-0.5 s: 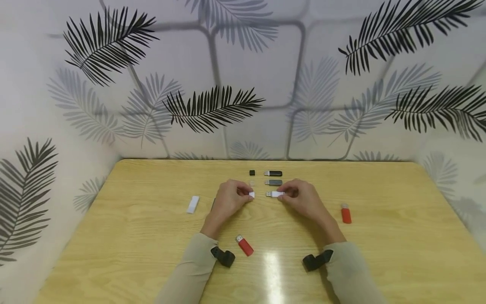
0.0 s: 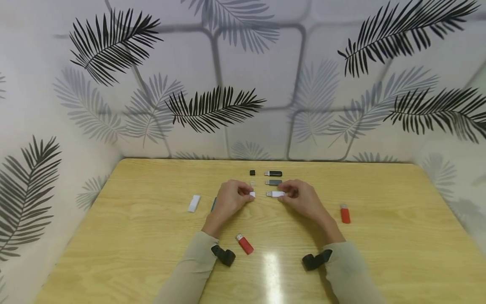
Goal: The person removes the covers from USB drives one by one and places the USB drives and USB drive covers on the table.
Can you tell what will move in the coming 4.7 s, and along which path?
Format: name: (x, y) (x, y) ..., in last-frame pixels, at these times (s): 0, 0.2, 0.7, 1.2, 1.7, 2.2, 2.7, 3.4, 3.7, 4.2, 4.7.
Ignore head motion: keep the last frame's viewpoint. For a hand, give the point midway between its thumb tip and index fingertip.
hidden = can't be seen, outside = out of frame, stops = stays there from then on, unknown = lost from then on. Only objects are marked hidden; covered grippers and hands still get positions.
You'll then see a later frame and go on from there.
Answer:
white USB drive: (195, 201) (195, 201) (195, 201) (196, 200) (196, 200) (196, 199) (197, 201) (217, 198) (229, 200) (243, 204) (250, 205)
white USB cap: (192, 209) (192, 209) (192, 209) hidden hidden hidden hidden (208, 201) (220, 202) (233, 205) (240, 205)
left hand: (254, 191) (253, 191) (247, 191) (228, 189) (212, 189) (202, 194) (202, 198) (221, 194) (232, 197) (242, 201) (246, 202)
right hand: (278, 191) (278, 190) (279, 190) (281, 184) (279, 186) (271, 190) (263, 195) (254, 200) (251, 201) (249, 202) (254, 202)

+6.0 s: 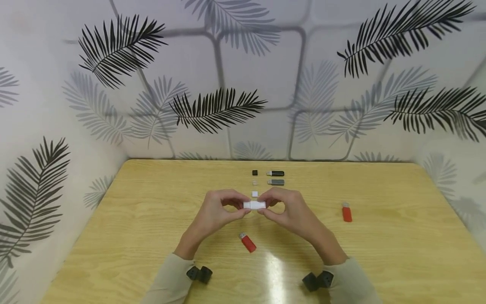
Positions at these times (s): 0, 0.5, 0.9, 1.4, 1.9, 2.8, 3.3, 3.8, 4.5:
white USB drive: (257, 205) (272, 195) (274, 195) (276, 197) (276, 200) (277, 204) stops
white USB cap: (247, 205) (232, 194) (243, 199) (250, 203) (250, 204) (254, 204) stops
left hand: (251, 202) (236, 191) (246, 196) (253, 199) (253, 200) (256, 200) (255, 200) (255, 200) (256, 196)
right hand: (258, 202) (274, 194) (275, 194) (278, 195) (278, 198) (278, 201) (278, 201) (279, 201) (287, 195)

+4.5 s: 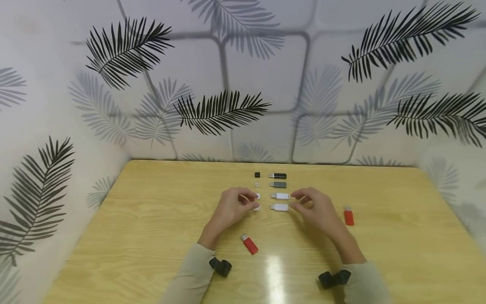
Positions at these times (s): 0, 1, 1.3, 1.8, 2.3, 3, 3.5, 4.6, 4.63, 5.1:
red USB drive: (349, 217) (349, 217) (349, 217) (346, 216) (330, 215) (308, 217) (295, 216) (279, 207) stops
clear USB cap: (347, 209) (347, 208) (347, 208) (340, 209) (321, 210) (299, 214) (285, 214) (270, 206) stops
left hand: (259, 198) (259, 198) (262, 199) (271, 204) (279, 209) (288, 212) (285, 210) (272, 204) stops
right hand: (290, 197) (334, 205) (338, 209) (338, 213) (321, 212) (303, 213) (292, 213) (279, 205) stops

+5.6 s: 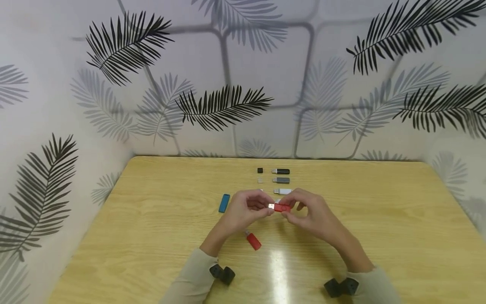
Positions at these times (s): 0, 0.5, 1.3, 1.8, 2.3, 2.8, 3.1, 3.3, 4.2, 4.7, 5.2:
red USB drive: (280, 208) (294, 202) (291, 206) (290, 209) (287, 212) stops
clear USB cap: (270, 206) (255, 195) (255, 205) (256, 209) (258, 213) stops
left hand: (272, 203) (259, 192) (256, 202) (258, 205) (260, 208) (261, 209) (261, 210) (261, 209) (259, 207) (254, 219) (252, 229)
right hand: (279, 206) (292, 200) (289, 204) (289, 207) (285, 209) (283, 211) (283, 211) (283, 211) (285, 210) (284, 208) (277, 210)

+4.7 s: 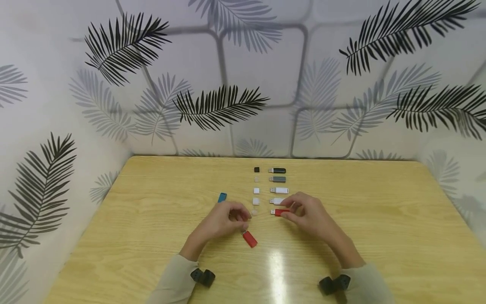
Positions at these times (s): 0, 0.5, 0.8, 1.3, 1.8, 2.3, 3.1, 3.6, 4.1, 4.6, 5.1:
red USB drive: (250, 239) (249, 239) (252, 238) (256, 230) (258, 221) (260, 215) (264, 213) (264, 212) (264, 212) (263, 212) (284, 199)
clear USB cap: (245, 231) (244, 231) (245, 232) (247, 226) (248, 219) (250, 214) (254, 212) (255, 211) (255, 211) (254, 211) (241, 200)
left hand: (250, 217) (249, 227) (248, 227) (250, 222) (251, 215) (253, 210) (257, 208) (258, 208) (257, 208) (255, 206) (244, 195)
right hand: (280, 207) (273, 208) (272, 209) (270, 207) (262, 211) (260, 212) (264, 211) (266, 210) (267, 210) (268, 208) (284, 198)

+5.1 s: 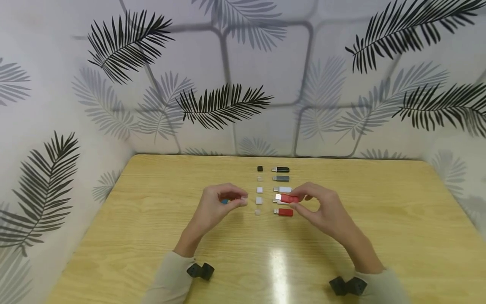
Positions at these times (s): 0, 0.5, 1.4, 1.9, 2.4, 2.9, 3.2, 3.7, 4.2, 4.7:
red USB drive: (288, 198) (287, 202) (281, 211) (285, 219) (285, 223) stops
clear USB cap: (244, 199) (248, 205) (253, 218) (255, 220) stops
left hand: (248, 195) (251, 200) (255, 212) (257, 215) (258, 215) (258, 216) (258, 216) (258, 216) (259, 215) (254, 211)
right hand: (288, 198) (288, 199) (281, 208) (284, 214) (284, 219) (285, 219) stops

